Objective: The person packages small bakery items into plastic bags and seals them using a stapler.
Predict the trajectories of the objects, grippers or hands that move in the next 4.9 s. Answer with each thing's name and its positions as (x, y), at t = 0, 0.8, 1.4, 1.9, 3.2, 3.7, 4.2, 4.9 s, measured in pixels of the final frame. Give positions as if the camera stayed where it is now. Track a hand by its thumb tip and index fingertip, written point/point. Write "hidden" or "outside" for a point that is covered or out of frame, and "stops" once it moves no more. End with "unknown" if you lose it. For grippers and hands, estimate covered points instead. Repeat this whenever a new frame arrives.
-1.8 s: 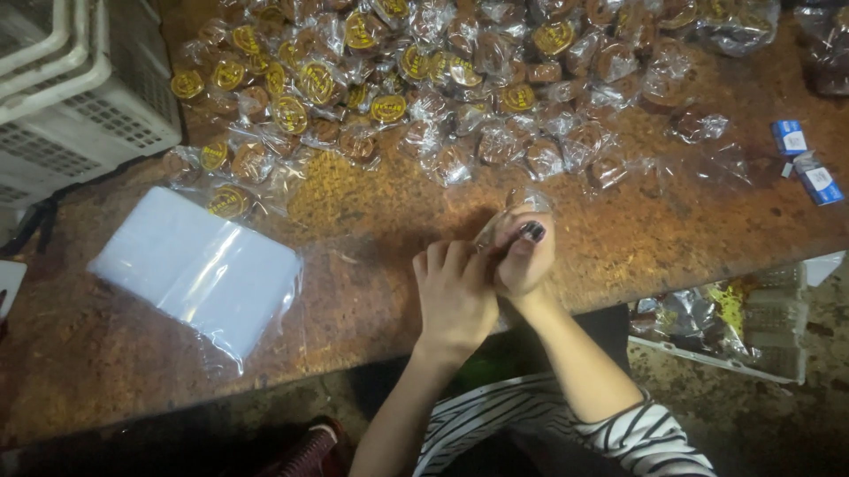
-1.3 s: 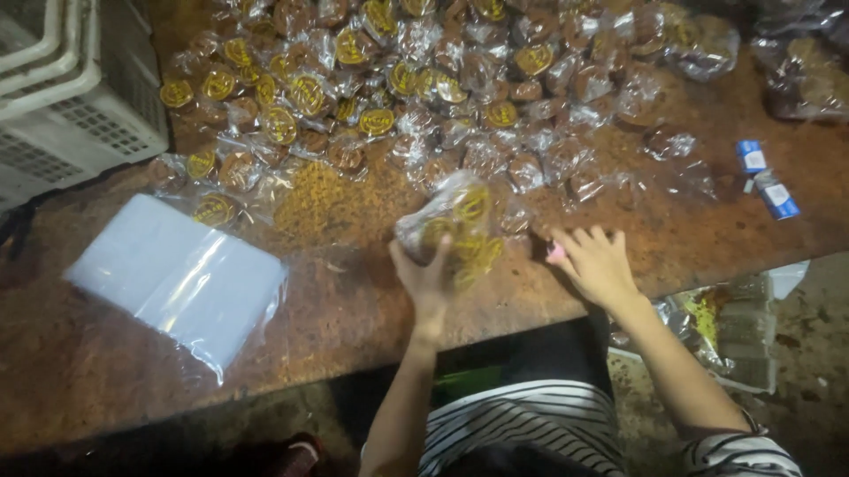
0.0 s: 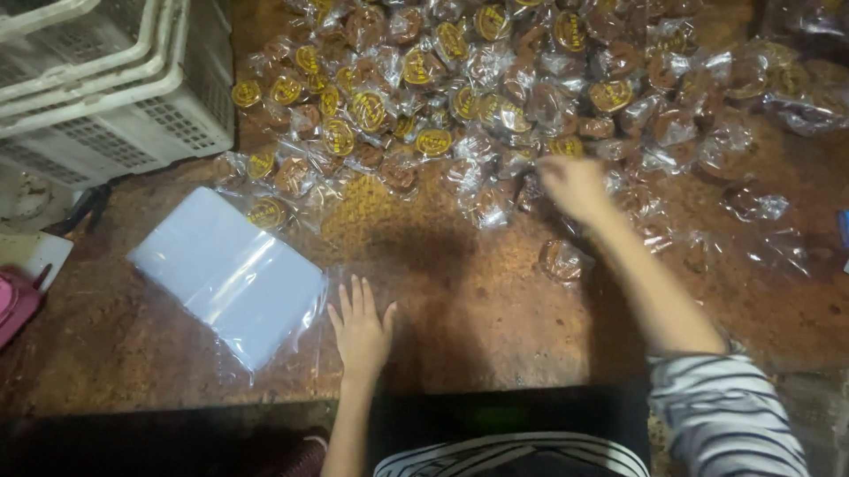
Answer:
clear plastic bag: hidden (330, 304) (404, 256) (427, 298) (448, 286) (450, 281) (455, 288) (465, 303)
wrapped round cakes with yellow label: (566, 148) (530, 134) (477, 226) (516, 366) (449, 318) (458, 311) hidden hidden
wrapped round cakes with yellow label: hidden hidden hidden hidden hidden (537, 198) (537, 198) (539, 171)
left hand: (395, 306)/(365, 282) (359, 318)/(359, 310) (470, 304)/(470, 298) (493, 345)/(475, 341) (498, 392)/(509, 375) (477, 334)/(448, 286) (502, 332)/(468, 267) (501, 191)/(465, 172)
right hand: (544, 177)/(534, 167) (549, 164)/(563, 157) (476, 245)/(475, 205) (497, 342)/(486, 345) (449, 297)/(457, 278) (472, 315)/(476, 292) (519, 421)/(492, 410) (528, 180)/(541, 161)

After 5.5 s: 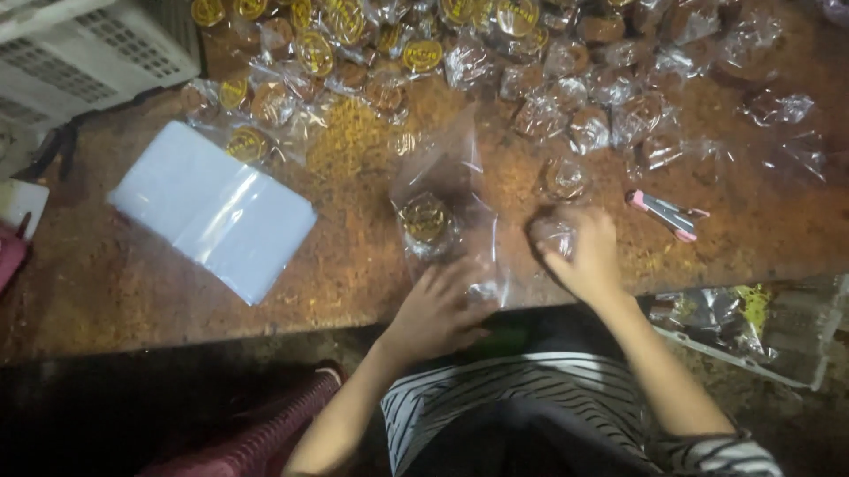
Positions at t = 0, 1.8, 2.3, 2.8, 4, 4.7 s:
wrapped round cakes with yellow label: (553, 237) (468, 228) (424, 162) hidden hidden hidden
left hand: (489, 330)/(506, 305) (466, 260)/(481, 243) (464, 214)/(463, 173) (418, 177)/(428, 152) (379, 108)/(380, 110) (383, 95)/(356, 91)
right hand: (531, 246)/(556, 206) (490, 230)/(463, 220) (450, 244)/(458, 242) (445, 188)/(456, 188) (523, 284)/(495, 279) (412, 62)/(426, 46)

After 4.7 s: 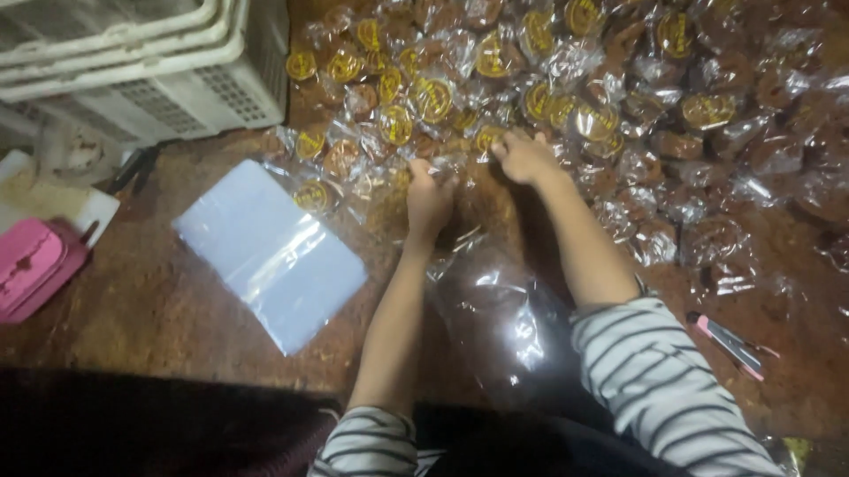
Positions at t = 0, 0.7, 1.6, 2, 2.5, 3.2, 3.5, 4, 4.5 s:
clear plastic bag: (488, 311) (488, 311) (487, 289) (488, 286) (483, 300) (485, 294) (483, 289) (492, 296) (499, 304)
wrapped round cakes with yellow label: (490, 139) (511, 229) (650, 383) (644, 400) (621, 452) (555, 388) (522, 343) (481, 273) (481, 277)
left hand: (457, 179)/(433, 171) (500, 233)/(482, 213) (540, 412)/(534, 372) (529, 412)/(523, 365) (558, 427)/(537, 387) (538, 404)/(534, 347) (542, 400)/(554, 383) (524, 396)/(503, 385) (493, 277)/(507, 248)
right hand: (491, 153)/(505, 138) (507, 231)/(525, 213) (688, 376)/(651, 344) (682, 398)/(643, 352) (630, 439)/(566, 429) (566, 366)/(542, 364) (549, 333)/(532, 325) (492, 282)/(503, 262) (484, 317)/(482, 310)

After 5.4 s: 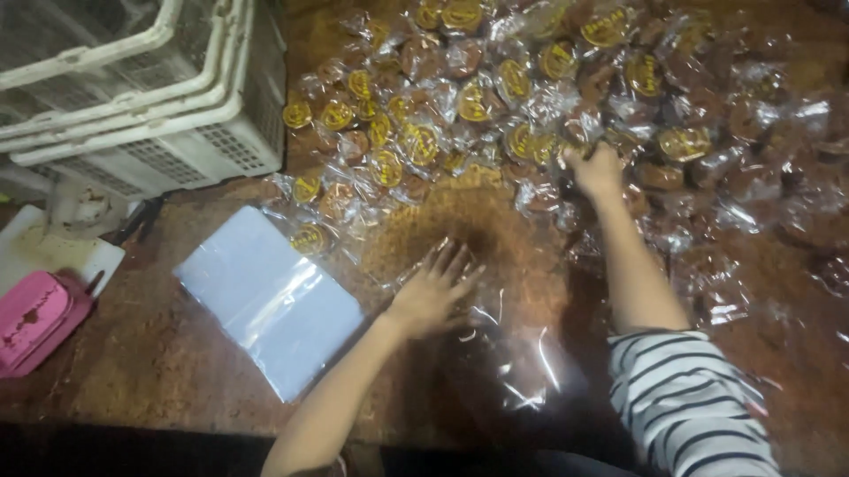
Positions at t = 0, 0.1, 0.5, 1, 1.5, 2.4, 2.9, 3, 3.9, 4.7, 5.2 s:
clear plastic bag: (491, 331) (494, 325) (492, 340) (490, 319) (484, 327) (481, 313) (486, 309) (488, 309) (508, 334) (508, 334) (495, 318)
wrapped round cakes with yellow label: (568, 159) (560, 164) (588, 201) (614, 343) (647, 427) (516, 332) (511, 321) (510, 319) (501, 300) stops
wrapped round cakes with yellow label: hidden hidden hidden hidden hidden hidden hidden hidden (543, 214) (527, 206) (654, 355)
left hand: (477, 328)/(486, 271) (477, 313)/(483, 255) (443, 173)/(437, 143) (554, 390)/(546, 330) (543, 416)/(549, 406) (502, 317)/(519, 288) (522, 343)/(534, 304) (522, 350)/(531, 305) (531, 249)/(526, 239) (503, 196)/(519, 197) (572, 379)/(583, 362)
right hand: (562, 155)/(589, 147) (549, 167)/(582, 154) (573, 203)/(589, 187) (590, 337)/(627, 311) (642, 420)/(614, 380) (505, 336)/(526, 312) (497, 357)/(501, 358) (495, 354)/(501, 353) (658, 259)/(640, 253) (630, 198)/(646, 169) (640, 370)/(675, 332)

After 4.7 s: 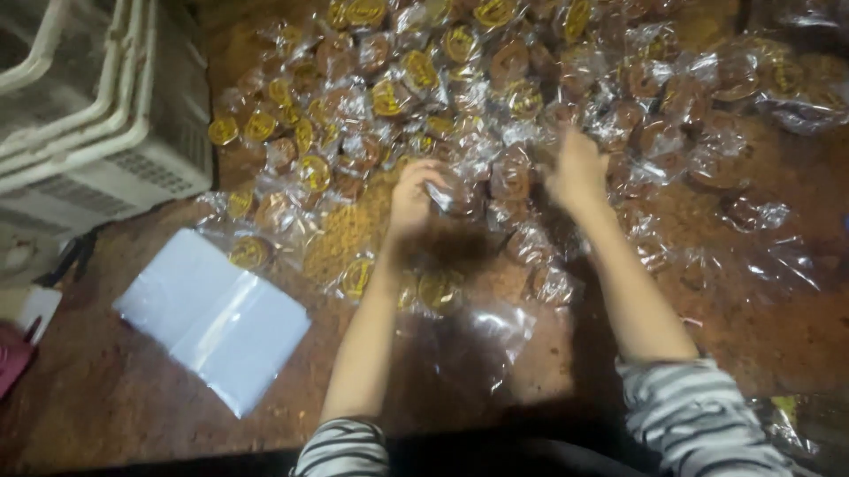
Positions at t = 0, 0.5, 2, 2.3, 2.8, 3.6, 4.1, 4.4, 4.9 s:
clear plastic bag: (444, 318) (433, 305) (419, 304) (420, 304) (411, 305) (412, 295) (418, 301) stops
wrapped round cakes with yellow label: (448, 192) (576, 318) (466, 350) (454, 336) (425, 327) (412, 317) hidden hidden hidden
left hand: (427, 186)/(441, 184) (510, 352)/(517, 335) (469, 395)/(461, 405) (485, 402)/(480, 420) (439, 382)/(436, 384) (381, 308)/(381, 295) (440, 307)/(426, 289) (466, 329)/(443, 276) (432, 352)/(416, 303)
right hand: (545, 171)/(556, 141) (567, 334)/(594, 293) (454, 360)/(473, 320) (446, 352)/(460, 358) (458, 358)/(463, 361) (441, 342)/(445, 336) (446, 341)/(452, 331) (452, 296)/(460, 295) (428, 355)/(442, 349)

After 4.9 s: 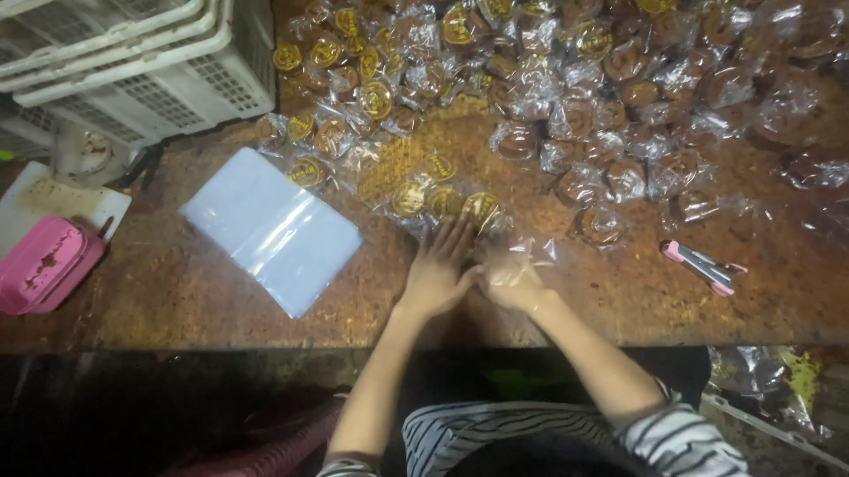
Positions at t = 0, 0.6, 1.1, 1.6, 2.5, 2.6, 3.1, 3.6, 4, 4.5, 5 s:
clear plastic bag: (471, 228) (442, 203) (491, 254) (512, 275) (553, 268) (552, 259) (561, 262) (563, 267) (567, 275) (563, 289) (563, 290)
left hand: (484, 269)/(472, 225) (480, 263)/(466, 223) (494, 284)/(452, 233) (500, 314)/(472, 252) (588, 242)/(583, 236) (576, 246)/(559, 205) (563, 245)/(556, 250) (558, 263)/(549, 244) (561, 284)/(572, 257) (558, 294)/(569, 283) (557, 299)/(553, 284)
right hand: (476, 277)/(487, 275) (493, 196)/(486, 200) (539, 303)/(567, 208) (564, 311)/(556, 249) (560, 272)/(566, 248) (560, 256)/(569, 259) (567, 262)/(564, 263) (575, 259)/(610, 232) (588, 272)/(571, 249) (578, 286)/(582, 276) (577, 299)/(571, 270)

